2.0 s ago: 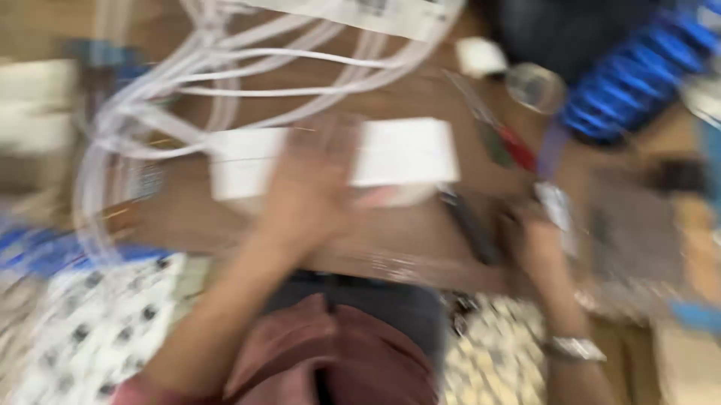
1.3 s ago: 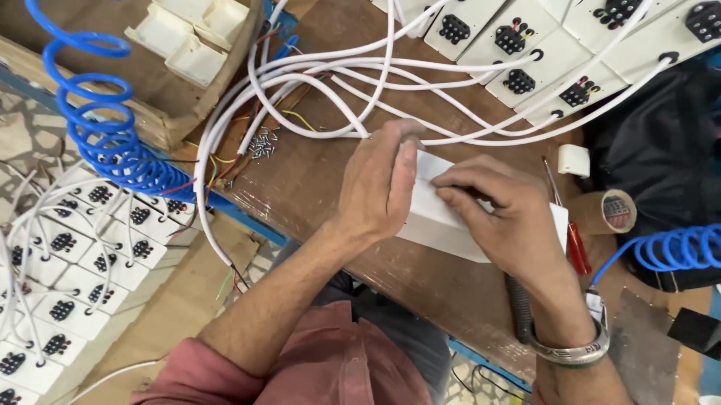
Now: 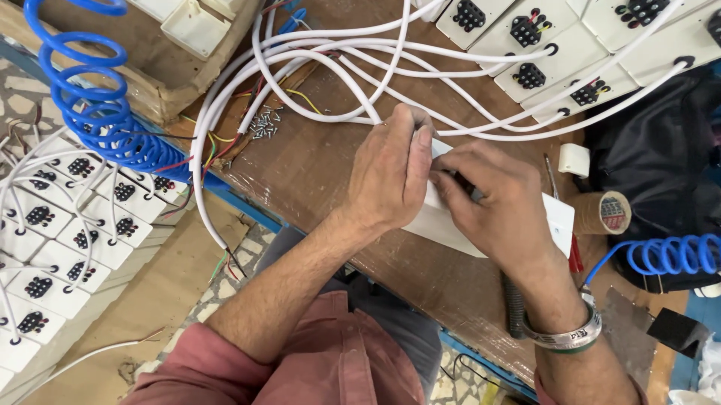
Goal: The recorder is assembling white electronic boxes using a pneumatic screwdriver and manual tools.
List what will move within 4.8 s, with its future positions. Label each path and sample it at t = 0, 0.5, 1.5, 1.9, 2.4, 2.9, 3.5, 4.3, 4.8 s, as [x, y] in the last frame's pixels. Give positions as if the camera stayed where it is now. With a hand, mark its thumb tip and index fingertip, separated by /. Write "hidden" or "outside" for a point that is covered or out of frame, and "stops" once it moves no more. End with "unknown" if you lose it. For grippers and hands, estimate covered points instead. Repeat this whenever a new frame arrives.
white rectangular electronic box: [475, 206] [478, 205] [489, 206] [494, 204] [493, 205] [487, 202] [486, 197] [459, 188] [482, 200]
silver pneumatic screwdriver: [589, 301] [589, 301] [589, 301] [589, 301] [589, 301] [589, 301] [589, 301] [571, 307] [658, 318]
small metal screw: hidden hidden hidden hidden [427, 171] [424, 170] [401, 157] stops
left hand: [428, 135]/[430, 135] [428, 133]/[430, 135] [431, 133]/[431, 134] [429, 135]/[430, 135] [417, 165]/[420, 128] [412, 163]/[427, 128] [404, 146]/[414, 116] [396, 113]/[410, 119] [402, 157]/[420, 122]
right hand: [442, 181]/[434, 166] [438, 183]/[433, 168] [440, 179]/[436, 167] [420, 207]/[438, 141] [416, 214]/[437, 153] [427, 186]/[428, 171] [399, 207]/[430, 130] [555, 298]/[607, 315] [713, 304]/[697, 267]

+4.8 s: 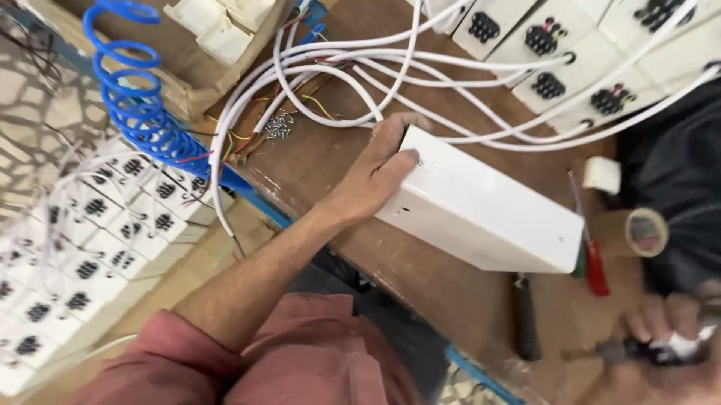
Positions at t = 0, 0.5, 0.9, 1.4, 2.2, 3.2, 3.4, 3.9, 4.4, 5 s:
white rectangular electronic box: [482, 206] [430, 203] stops
silver pneumatic screwdriver: [670, 349] [448, 16] [435, 29] [439, 38] [436, 51] [444, 45] [441, 40] [438, 41] [442, 42] [451, 43]
left hand: [408, 160]/[427, 129] [388, 157]/[407, 125] [386, 153]/[407, 126] [385, 152]/[404, 124] [386, 150]/[403, 117] stops
right hand: outside/[712, 295] [449, 52]/[445, 4] [439, 52]/[443, 5] [434, 62]/[439, 13] [391, 131]/[398, 86] [390, 133]/[406, 90] [386, 132]/[382, 77] [384, 133]/[393, 73] [384, 135]/[405, 84] [389, 133]/[412, 88]

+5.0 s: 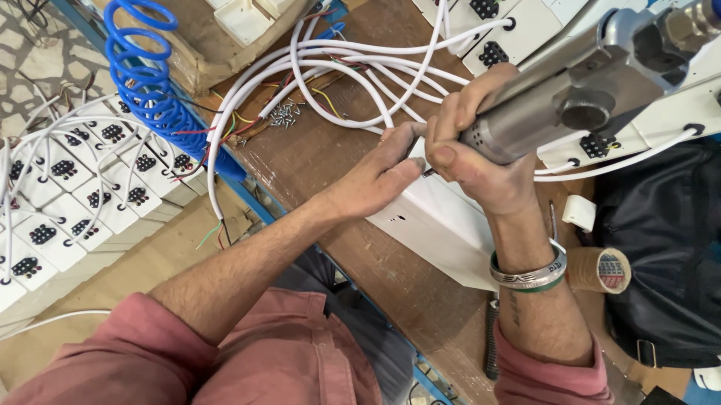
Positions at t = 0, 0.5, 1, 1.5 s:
right hand: [434, 154]/[466, 115] [438, 153]/[470, 116] [434, 155]/[465, 115] [436, 158]/[447, 86]

